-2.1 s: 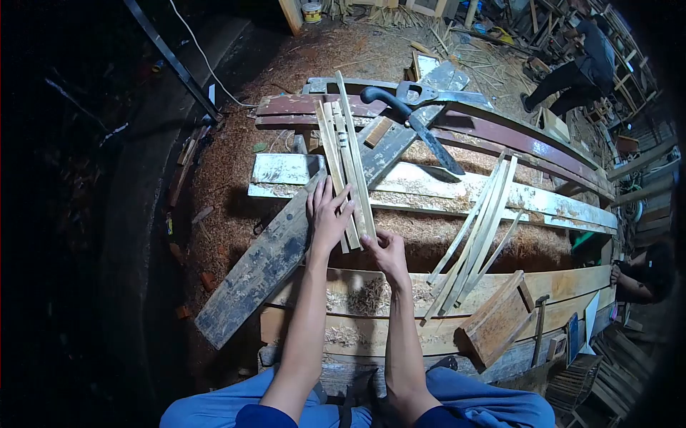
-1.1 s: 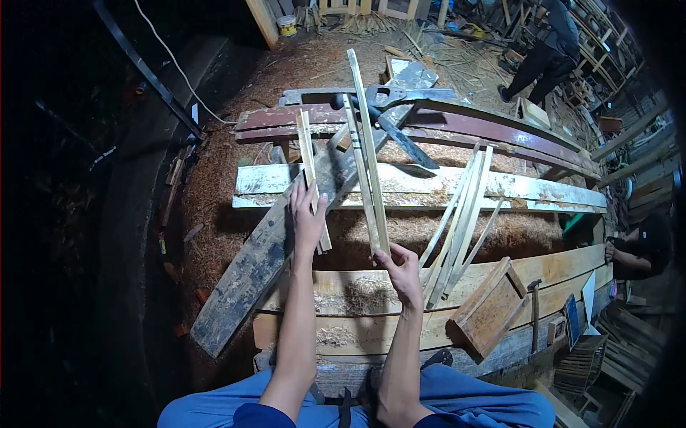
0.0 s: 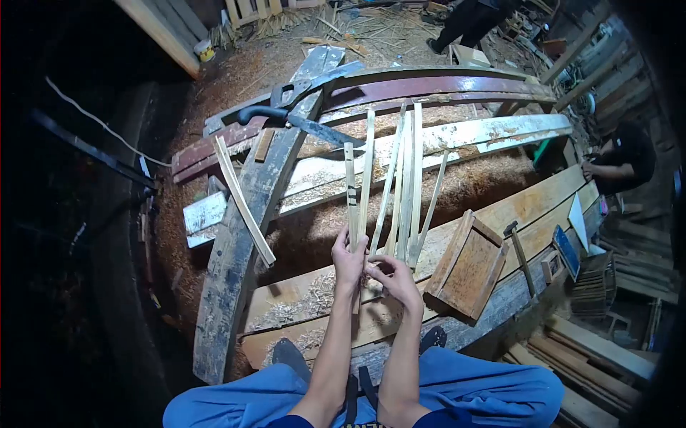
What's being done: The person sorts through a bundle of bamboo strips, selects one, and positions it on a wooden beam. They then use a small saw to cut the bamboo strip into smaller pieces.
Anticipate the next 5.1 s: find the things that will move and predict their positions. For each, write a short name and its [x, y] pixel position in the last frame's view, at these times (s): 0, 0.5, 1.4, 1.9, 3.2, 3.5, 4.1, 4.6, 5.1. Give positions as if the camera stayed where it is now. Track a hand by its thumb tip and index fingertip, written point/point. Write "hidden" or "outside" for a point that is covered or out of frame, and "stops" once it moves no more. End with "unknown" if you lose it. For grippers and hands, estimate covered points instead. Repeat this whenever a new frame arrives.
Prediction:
long bamboo strip: [363, 203] [364, 196] [366, 185] [419, 205] [351, 223] [351, 224] [364, 226] [344, 230] [339, 232]
shorter bamboo strip with dark marks: [352, 214] [354, 206] [367, 199] [400, 214] [333, 229] [332, 230] [345, 227] [319, 233] [313, 235]
left hand: [366, 237]/[354, 222] [350, 248]/[345, 231] [350, 250]/[345, 232] [336, 256]/[323, 238] [246, 244]/[243, 238] [242, 245]/[240, 243] [257, 228]/[256, 228] [233, 242]/[232, 241] [235, 238]/[232, 238]
right hand: [366, 275]/[368, 265] [357, 234]/[361, 228] [355, 226]/[353, 223] [421, 202]/[419, 204] [396, 225]/[430, 199] [396, 223]/[422, 206] [418, 233]/[434, 216] [398, 231]/[405, 215] [396, 237]/[402, 218]

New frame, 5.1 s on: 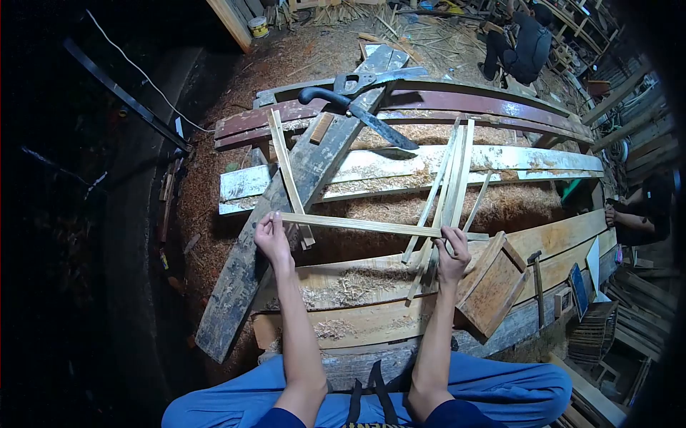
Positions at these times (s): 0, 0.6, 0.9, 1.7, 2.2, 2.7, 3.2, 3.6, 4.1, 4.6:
long bamboo strip: [384, 228] [358, 229] [356, 231] [383, 220] [404, 195] [385, 195] [346, 213] [354, 224] [379, 218] [417, 306]
shorter bamboo strip with dark marks: [360, 225] [334, 228] [334, 231] [316, 215] [275, 193] stops
left hand: [275, 213]/[272, 212] [242, 224]/[240, 223] [239, 225]/[231, 223] [362, 218]/[370, 200] [313, 190]/[319, 172] [312, 195]/[304, 168] [400, 233]/[413, 213] [408, 236]/[406, 230] [439, 244]/[438, 235] [474, 317]/[471, 308]
right hand: [436, 243]/[445, 226] [418, 232]/[421, 227] [417, 235]/[418, 230] [447, 237]/[449, 232] [461, 240]/[464, 234] [451, 232]/[454, 228] [413, 228]/[416, 222] [408, 243]/[409, 238] [438, 255]/[445, 242] [470, 329]/[480, 319]

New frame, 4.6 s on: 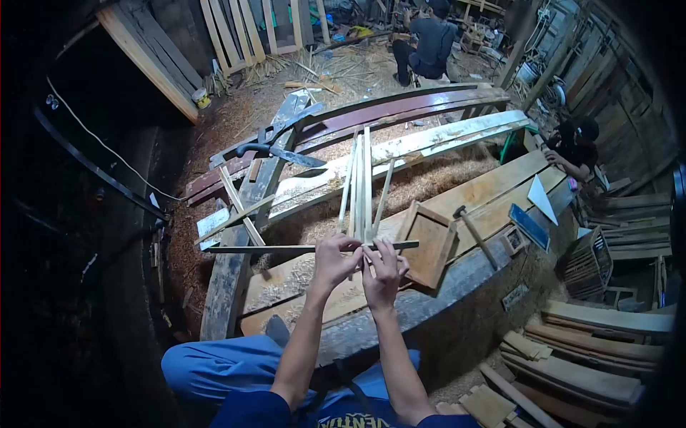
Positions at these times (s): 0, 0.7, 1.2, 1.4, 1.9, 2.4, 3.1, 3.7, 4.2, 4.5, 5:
long bamboo strip: [313, 248] [284, 354] [240, 370] [224, 386] [291, 338] [314, 318] [323, 314] [380, 300] [406, 290] [412, 276] [355, 324]
left hand: [362, 249]/[360, 245] [337, 332]/[331, 325] [287, 357]/[282, 350] [268, 373]/[264, 364] [328, 331]/[326, 325] [339, 309]/[335, 303] [342, 311]/[340, 305] [403, 296]/[405, 290] [433, 279]/[430, 273] [430, 263]/[426, 259] [376, 292]/[371, 292]
right hand: [364, 260]/[365, 248] [353, 339]/[343, 327] [292, 375]/[280, 361] [275, 382]/[266, 368] [337, 336]/[335, 323] [352, 312]/[352, 298] [356, 309]/[361, 294] [426, 311]/[434, 300] [459, 293]/[462, 283] [439, 269]/[438, 254] [388, 293]/[378, 280]

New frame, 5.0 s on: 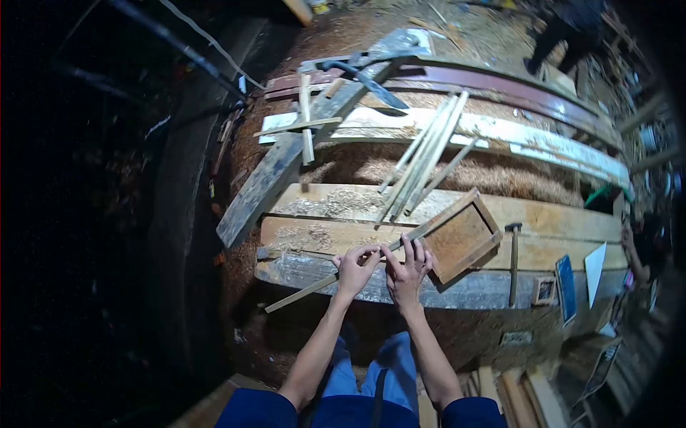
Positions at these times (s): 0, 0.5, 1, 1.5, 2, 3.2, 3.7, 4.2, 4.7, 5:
long bamboo strip: [343, 274] [255, 288] [168, 235] [175, 142] [192, 71] [310, 40] [297, 54] [284, 72] stops
small hand saw: [384, 57] [384, 57] [384, 57] [384, 57] [384, 57] [388, 55] [332, 39] [294, 71] [298, 81] [296, 85]
left hand: [380, 256]/[377, 253] [279, 269]/[280, 265] [188, 221]/[191, 219] [193, 134]/[196, 133] [208, 70]/[211, 71] [320, 45]/[323, 46] [310, 58]/[313, 60] [302, 70]/[304, 71] stops
right hand: [389, 263]/[385, 247] [293, 276]/[278, 260] [193, 229]/[187, 215] [193, 138]/[191, 126] [206, 76]/[211, 61] [351, 55]/[367, 50] [317, 32]/[327, 32] [276, 73]/[285, 74] [282, 84]/[291, 86] [280, 89]/[290, 89]

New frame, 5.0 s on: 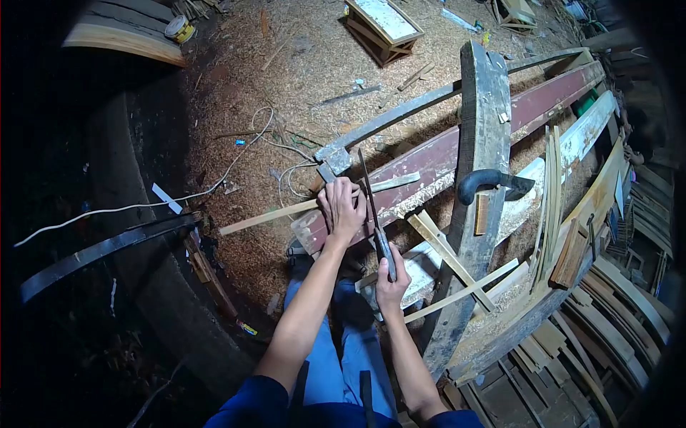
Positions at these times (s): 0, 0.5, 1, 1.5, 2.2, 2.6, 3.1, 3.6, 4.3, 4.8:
small hand saw: [376, 221] [372, 225] [372, 218] [375, 225] [374, 224] [371, 212] [373, 231] [370, 214] [371, 215] [374, 236]
right hand: [383, 259]/[391, 244] [372, 263]/[384, 243] [375, 256]/[384, 237] [379, 264]/[387, 246] [378, 262]/[385, 244] [375, 252]/[382, 235] [375, 267]/[386, 250] [374, 251]/[379, 237] [374, 252]/[382, 237] [375, 269]/[384, 254]

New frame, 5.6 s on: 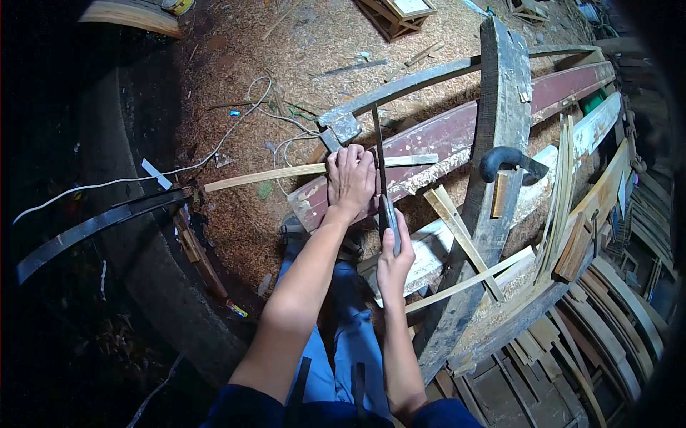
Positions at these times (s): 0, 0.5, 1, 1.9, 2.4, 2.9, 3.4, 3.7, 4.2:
long bamboo strip: [323, 167] [322, 168] [322, 169] [324, 167] [323, 167] [325, 166] [327, 167] [325, 167] [379, 121]
small hand saw: [384, 187] [385, 218] [386, 205] [387, 217] [385, 195] [386, 216] [390, 213] [382, 221] [431, 232]
left hand: [372, 165]/[369, 160] [372, 165]/[369, 159] [371, 164]/[369, 159] [373, 165]/[368, 159] [373, 163]/[370, 158] [374, 165]/[370, 160] [372, 161]/[367, 156] [358, 175]/[362, 162] [406, 162]/[443, 144]
right hand: [389, 232]/[396, 216] [388, 260]/[396, 242] [391, 249]/[400, 231] [393, 259]/[400, 242] [391, 239]/[397, 221] [392, 261]/[401, 244] [396, 252]/[401, 239] [385, 264]/[392, 252] [398, 289]/[417, 272]

